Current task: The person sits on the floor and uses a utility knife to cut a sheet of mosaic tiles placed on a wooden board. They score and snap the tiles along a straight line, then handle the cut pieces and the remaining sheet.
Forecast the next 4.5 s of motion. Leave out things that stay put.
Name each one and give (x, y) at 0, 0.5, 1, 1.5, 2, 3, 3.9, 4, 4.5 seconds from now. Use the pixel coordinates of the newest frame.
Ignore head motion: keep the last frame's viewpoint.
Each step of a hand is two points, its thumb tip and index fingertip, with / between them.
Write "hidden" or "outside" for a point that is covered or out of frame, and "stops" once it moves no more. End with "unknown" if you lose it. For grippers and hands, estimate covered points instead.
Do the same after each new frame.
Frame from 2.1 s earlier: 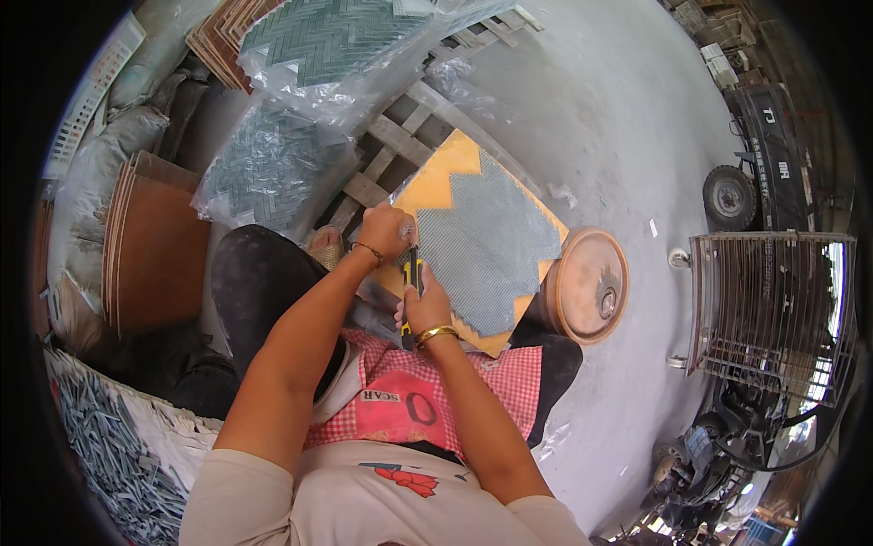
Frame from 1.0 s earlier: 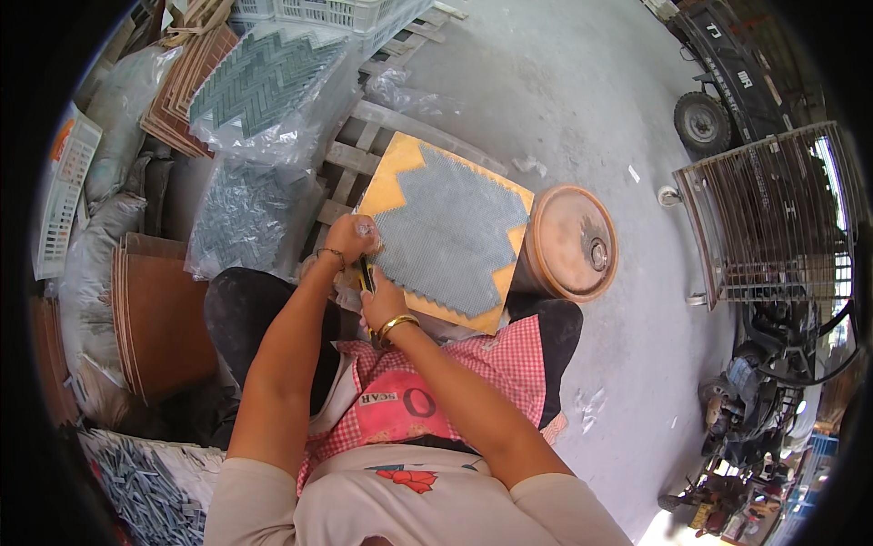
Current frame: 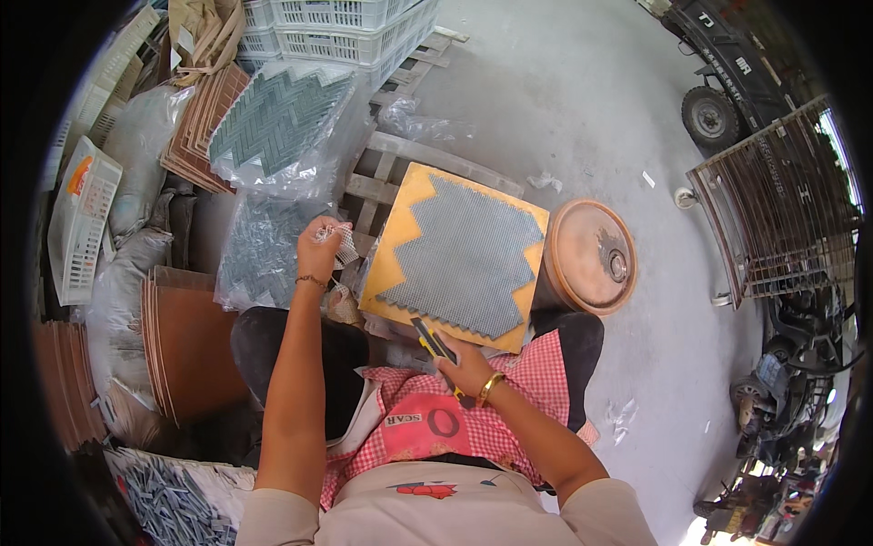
yellow and black utility knife: (436, 347) (440, 334) (580, 245) (586, 253) (585, 272) stops
green herringbone mosaic sheet: (461, 258) (461, 258) (461, 258) (450, 249) (439, 240) (286, 181) (261, 276) (260, 269) (260, 256)
white mesh scrap: (340, 242) (594, 273) hidden hidden hidden hidden hidden hidden hidden
left hand: (344, 229)/(344, 227) (598, 291)/(595, 259) (544, 291)/(530, 259) (502, 281)/(490, 251) (492, 263)/(482, 250) (227, 212)/(245, 153) (240, 318)/(241, 301) (238, 316)/(239, 300) (256, 299)/(253, 291)
right hand: (441, 358)/(440, 326) (453, 355)/(453, 340) (567, 270)/(587, 248) (575, 256)/(593, 238) (557, 257)/(558, 243) (407, 196)/(411, 167) (302, 233)/(304, 216) (292, 228)/(295, 211) (288, 247)/(284, 226)

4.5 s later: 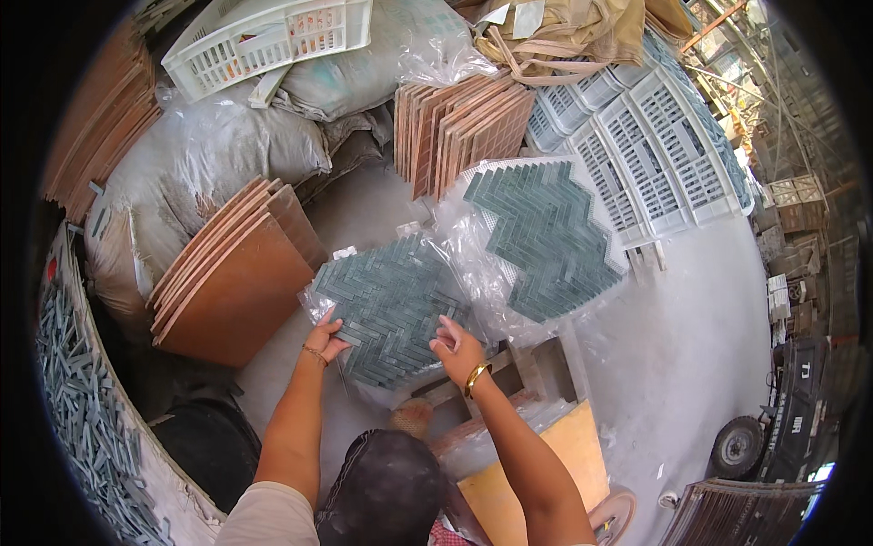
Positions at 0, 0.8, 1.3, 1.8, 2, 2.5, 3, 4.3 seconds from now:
left hand: (338, 321)/(339, 304) (340, 324)/(341, 304) (342, 332)/(343, 312) (344, 330)/(346, 312) (349, 323)/(351, 305) (344, 329)/(343, 310) (339, 330)/(339, 310) (345, 332)/(335, 330)
right hand: (431, 343)/(442, 316) (457, 406)/(460, 389) (446, 410)/(450, 395) (448, 417)/(452, 403) (448, 420)/(453, 405) (453, 420)/(458, 405) (432, 394)/(439, 382) (493, 463)/(500, 446)

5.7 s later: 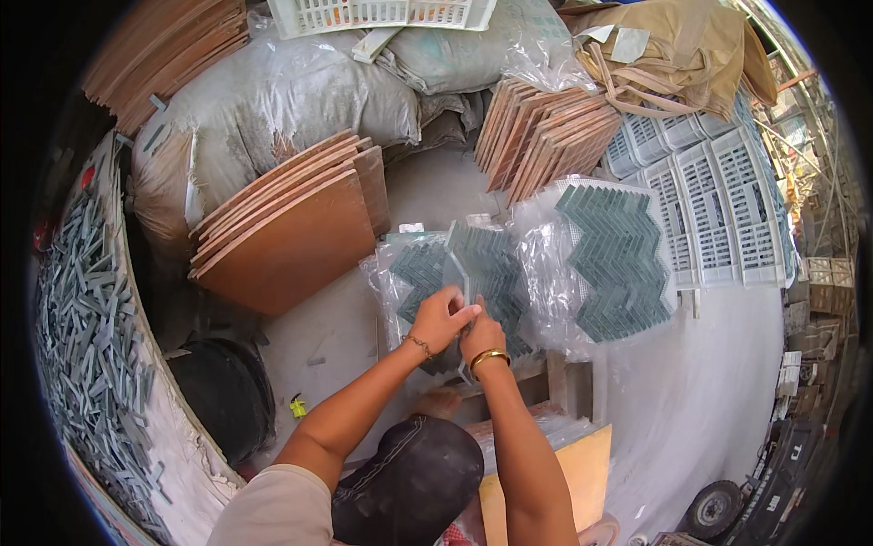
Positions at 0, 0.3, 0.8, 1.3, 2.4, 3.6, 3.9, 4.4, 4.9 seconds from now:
green herringbone mosaic sheet: (480, 273) (483, 274) (503, 285) (546, 292) (670, 441) (581, 463) (541, 485) (682, 517) (512, 280)
clear plastic film: hidden hidden (484, 298) (455, 302) (450, 305) (492, 297) (492, 297) (492, 297) hidden
left hand: (469, 310)/(455, 311) (468, 301)/(468, 299) (482, 300)/(484, 303) (416, 287)/(411, 285) (469, 300)/(472, 265) (618, 389)/(590, 414) (551, 430)/(548, 423) (712, 511)/(736, 480) (429, 206)/(486, 174)
right hand: (460, 326)/(482, 299) (480, 329)/(495, 301) (484, 319)/(510, 297) (544, 305)/(556, 295) (714, 493)/(713, 489) (575, 518)/(595, 499) (489, 528)/(531, 513) (568, 476)/(556, 448) (509, 367)/(508, 365)

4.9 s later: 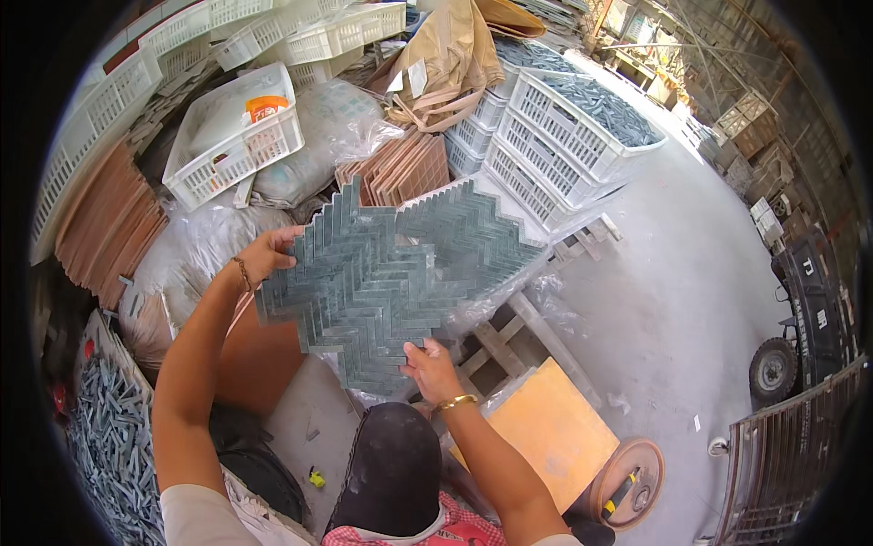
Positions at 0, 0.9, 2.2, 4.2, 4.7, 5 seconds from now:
yellow and black utility knife: (621, 493) (621, 493) (621, 493) (621, 493) (641, 485) (610, 491)
green herringbone mosaic sheet: (366, 289) (382, 335) (396, 339) (390, 326) stops
left hand: (293, 271)/(316, 240) (348, 311)/(361, 296) (362, 313)/(360, 297) (480, 407)/(495, 383) (456, 395)/(449, 388) (471, 406)/(472, 389)
right hand: (408, 348)/(411, 349) (413, 367)/(411, 367) (413, 387)/(426, 387) (596, 503)/(618, 501) (611, 487)/(622, 488) (581, 485)/(591, 486)

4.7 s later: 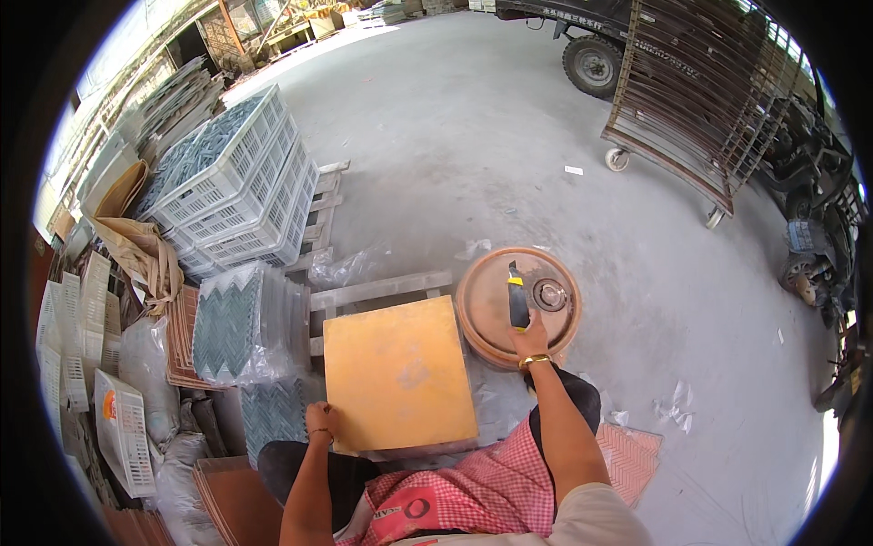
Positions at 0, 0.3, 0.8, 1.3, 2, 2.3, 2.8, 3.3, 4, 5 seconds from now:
yellow and black utility knife: (517, 299) (487, 341) (546, 315) stops
yellow-orange wooden board: (398, 375) (406, 370) (404, 374) (390, 360) (382, 357) (377, 353) (370, 339) (357, 351) (401, 379) (401, 379)
green herringbone mosaic sheet: hidden hidden hidden (380, 434) (380, 434) (385, 424) (374, 409) (332, 502) (349, 382) (394, 384)
clear plastic film: hidden hidden hidden hidden hidden hidden hidden (513, 405) (452, 346) (410, 379)
left hand: (337, 408)/(331, 408) (345, 405)/(333, 394) (367, 427)/(353, 420) (313, 395)/(326, 392) (358, 381)/(366, 375) (350, 372)/(360, 366) (333, 352)/(345, 349) (347, 394)/(353, 386) (417, 434)/(427, 448) (369, 422)/(353, 414)
right hand: (511, 325)/(529, 311) (475, 358)/(495, 344) (477, 404)/(486, 382) (485, 359)/(479, 361) (469, 394)/(476, 388) (471, 379)/(473, 386) (441, 379)/(442, 374) (547, 375)/(535, 351) (451, 330)/(450, 317) (461, 381)/(478, 360)

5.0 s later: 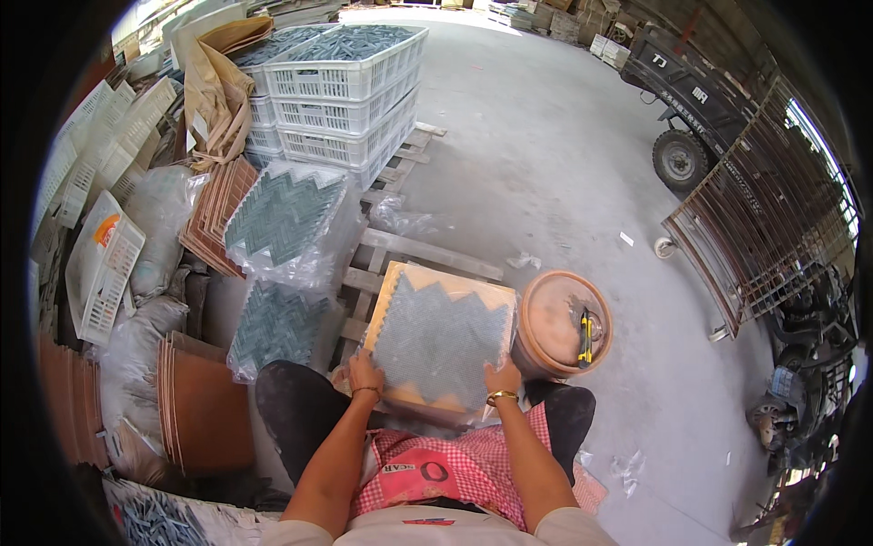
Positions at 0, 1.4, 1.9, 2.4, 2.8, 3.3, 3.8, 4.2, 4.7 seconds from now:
clear plastic film: (439, 344) (368, 333) (287, 346) (278, 340) (283, 336) stops
left hand: (380, 369)/(368, 355) (292, 309)/(297, 309) (244, 374)/(241, 367) (309, 353)/(294, 332) (309, 338)/(299, 315) (381, 449)/(398, 428) (405, 532)/(422, 525) (416, 535)/(429, 529) (418, 535)/(427, 528)
right hand: (486, 364)/(506, 353) (490, 361)/(499, 351) (507, 365)/(515, 353) (508, 363)/(517, 351) (507, 369)/(516, 357) (470, 511)/(448, 497) (466, 505)/(458, 474) (478, 486)/(467, 468) (455, 505)/(445, 473)

